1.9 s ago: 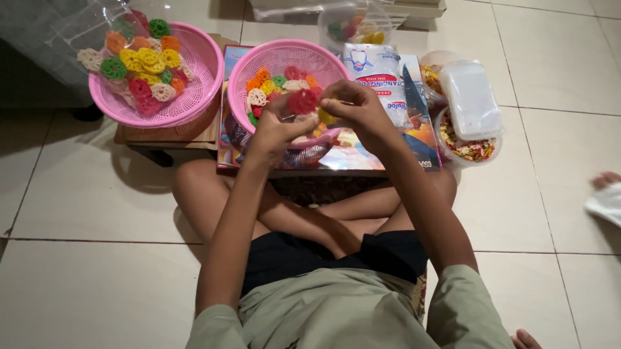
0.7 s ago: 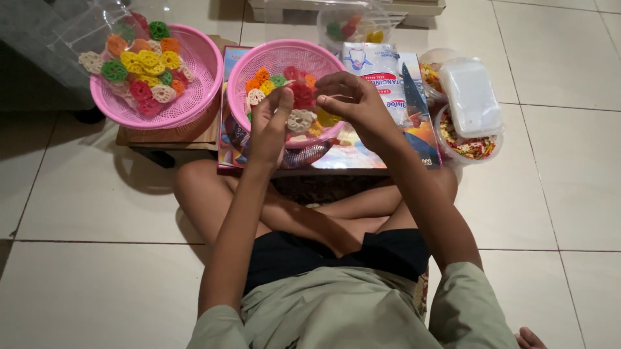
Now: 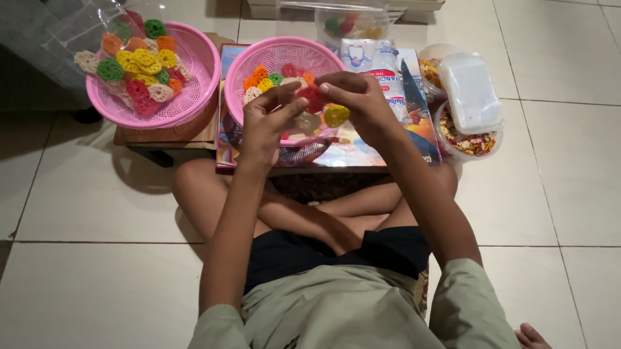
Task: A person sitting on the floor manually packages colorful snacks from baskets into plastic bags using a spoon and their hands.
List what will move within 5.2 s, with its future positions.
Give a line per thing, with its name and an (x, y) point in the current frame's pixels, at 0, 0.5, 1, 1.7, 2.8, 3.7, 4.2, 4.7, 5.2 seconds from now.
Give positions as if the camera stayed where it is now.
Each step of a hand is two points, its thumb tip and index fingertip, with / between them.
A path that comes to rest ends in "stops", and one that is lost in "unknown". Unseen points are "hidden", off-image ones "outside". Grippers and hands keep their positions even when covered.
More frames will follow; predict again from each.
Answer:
clear plastic zip pouch: (316, 76) (316, 76) (320, 74) (323, 79) (325, 83) (324, 85) (324, 82) (313, 85) (290, 103)
left hand: (312, 101)/(299, 82) (323, 121)/(317, 101) (324, 115)/(308, 89) (295, 111)/(294, 102) (320, 124)/(306, 105) (282, 112)/(278, 105) (275, 104)/(279, 99) (261, 99)/(236, 87) (261, 117)/(235, 99)
right hand: (319, 88)/(315, 81) (317, 86)/(314, 82) (322, 86)/(321, 74) (321, 88)/(321, 89) (316, 94)/(319, 87) (322, 92)/(317, 93) (316, 93)/(310, 90) (320, 90)/(316, 87) (341, 92)/(344, 74)

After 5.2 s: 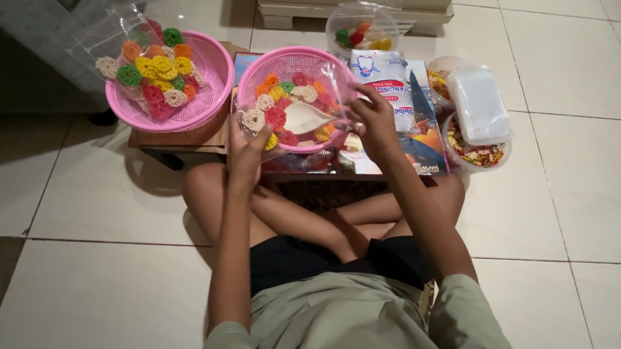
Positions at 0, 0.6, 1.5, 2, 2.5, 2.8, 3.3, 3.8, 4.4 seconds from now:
clear plastic zip pouch: (296, 109) (299, 111) (273, 112) (253, 110) (245, 117) (250, 118) (268, 118) (275, 126) (278, 123)
white plastic spoon: (314, 119) (314, 119) (308, 119) (300, 124) (300, 123) (315, 112) (345, 103) (324, 116) (339, 108)
red lattice cracker: hidden hidden hidden hidden (270, 132) (291, 117) (327, 107) (300, 129) (297, 127)
left hand: (268, 122)/(242, 104) (348, 142)/(319, 80) (314, 133)/(291, 74) (291, 137)/(267, 79) (286, 140)/(261, 84) (284, 144)/(259, 84) (302, 149)/(283, 89) (315, 154)/(302, 92) (320, 144)/(303, 84)
right hand: (347, 98)/(350, 81) (347, 108)/(352, 93) (338, 123)/(339, 126) (338, 118)/(327, 120) (330, 123)/(325, 123) (351, 113)/(347, 114) (382, 104)/(375, 103) (362, 114)/(353, 109) (384, 103)/(368, 97)

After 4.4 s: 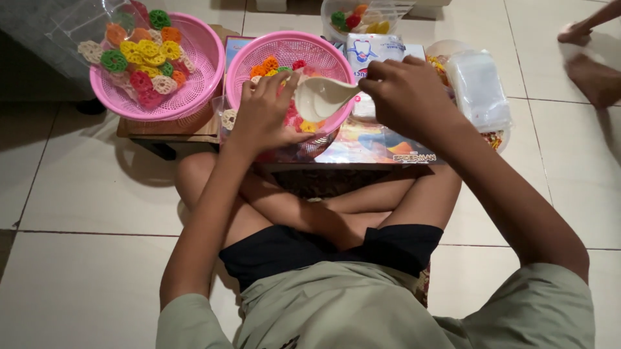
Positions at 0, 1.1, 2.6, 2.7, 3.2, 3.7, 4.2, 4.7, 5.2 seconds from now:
clear plastic zip pouch: (272, 112) (270, 106) (319, 87) (320, 87) (312, 78) (304, 70) (299, 72) (304, 72) (309, 74)
white plastic spoon: (334, 95) (307, 116) hidden hidden (299, 120) stops
red lattice cracker: (291, 116) hidden (315, 89) (317, 92) (306, 88) (313, 80) (318, 81) (320, 82) (325, 87)
left hand: (315, 134)/(297, 70) (309, 92)/(261, 61) (318, 129)/(312, 118) (321, 127)/(313, 117) (298, 107)/(300, 104) (290, 93)/(297, 85) (308, 115)/(296, 101) (300, 107)/(290, 95) (303, 111)/(294, 92)
right hand: (381, 90)/(365, 84) (336, 119)/(338, 115) (314, 83)/(305, 72) (314, 80)/(304, 72) (333, 64)/(327, 53) (318, 74)/(318, 60) (325, 59)/(321, 66) (330, 65)/(327, 68) (335, 68)/(334, 62)

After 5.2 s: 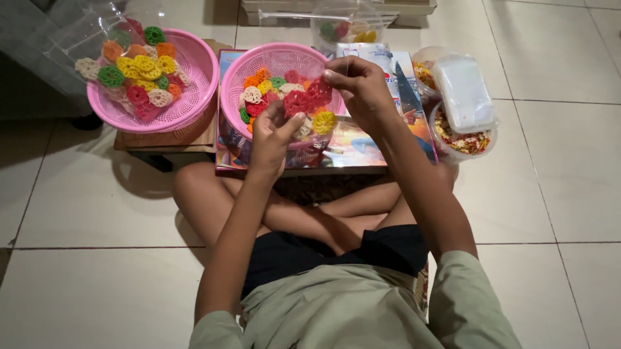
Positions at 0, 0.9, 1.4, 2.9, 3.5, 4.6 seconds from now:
red lattice cracker: (319, 93) (328, 108) (323, 116) (326, 102) (333, 101) (318, 100)
left hand: (298, 117)/(289, 99) (321, 121)/(311, 114) (309, 115)/(303, 114) (323, 121)/(313, 104) (330, 120)/(320, 104) (304, 101)/(303, 93)
right hand: (328, 75)/(327, 69) (328, 91)/(324, 90) (323, 99)/(321, 94) (327, 138)/(324, 118) (328, 141)/(325, 119) (342, 117)/(339, 110)

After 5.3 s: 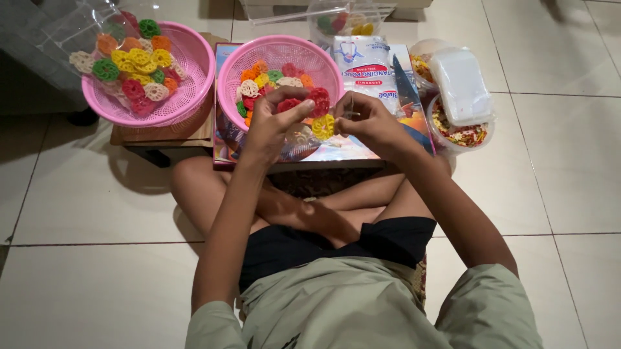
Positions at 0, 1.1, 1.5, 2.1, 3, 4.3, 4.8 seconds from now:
clear plastic zip pouch: (296, 82) (283, 83) (276, 84) (274, 105) (241, 120) (240, 126) (239, 126)
white plastic spoon: (297, 112) (297, 112) (297, 112) (297, 112) (321, 68) (279, 100) (263, 108)
red lattice cracker: (318, 101) (302, 98) (294, 98) hidden hidden hidden hidden
cream lattice cracker: hidden hidden hidden hidden hidden (254, 106) (241, 111)
left hand: (314, 103)/(307, 90) (308, 103)/(295, 80) (279, 83)/(242, 64) (296, 107)/(261, 61) (252, 121)/(219, 81) (258, 130)/(230, 90) (259, 131)/(232, 90)
right hand: (331, 124)/(332, 116) (322, 121)/(321, 112) (311, 122)/(313, 114) (284, 143)/(282, 138) (346, 66)/(343, 60) (315, 99)/(311, 95) (299, 106)/(297, 102)

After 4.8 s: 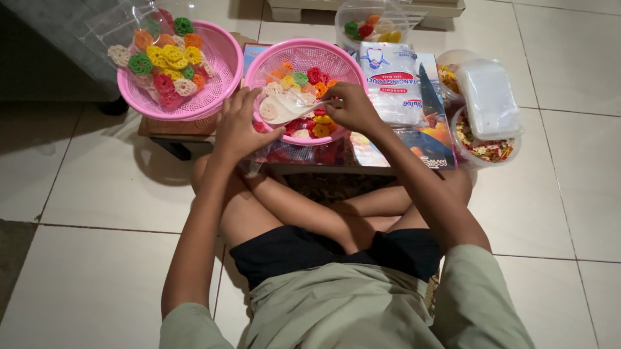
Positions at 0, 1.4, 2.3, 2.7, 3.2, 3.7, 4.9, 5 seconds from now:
clear plastic zip pouch: (267, 124) (284, 121) (285, 125) (287, 128) (289, 129) (289, 128) (291, 105) (292, 105)
white plastic spoon: (299, 108) (355, 82) (364, 88) (346, 105) (342, 109) (340, 103) (318, 106) (317, 108)
cream lattice cracker: (270, 110) (327, 84) (337, 94) (320, 115) (307, 133) (299, 134) hidden hidden
left hand: (286, 130)/(262, 89) (289, 145)/(274, 94) (295, 144)/(283, 97) (311, 144)/(294, 98) (306, 148)/(299, 97) (309, 141)/(298, 92) (313, 109)/(272, 67) (319, 104)/(270, 63)
right hand: (327, 108)/(325, 104) (399, 86)/(393, 77) (408, 89)/(403, 80) (391, 99)/(382, 94) (387, 96)/(376, 93) (383, 94)/(374, 90) (350, 116)/(342, 103) (332, 112)/(334, 97)

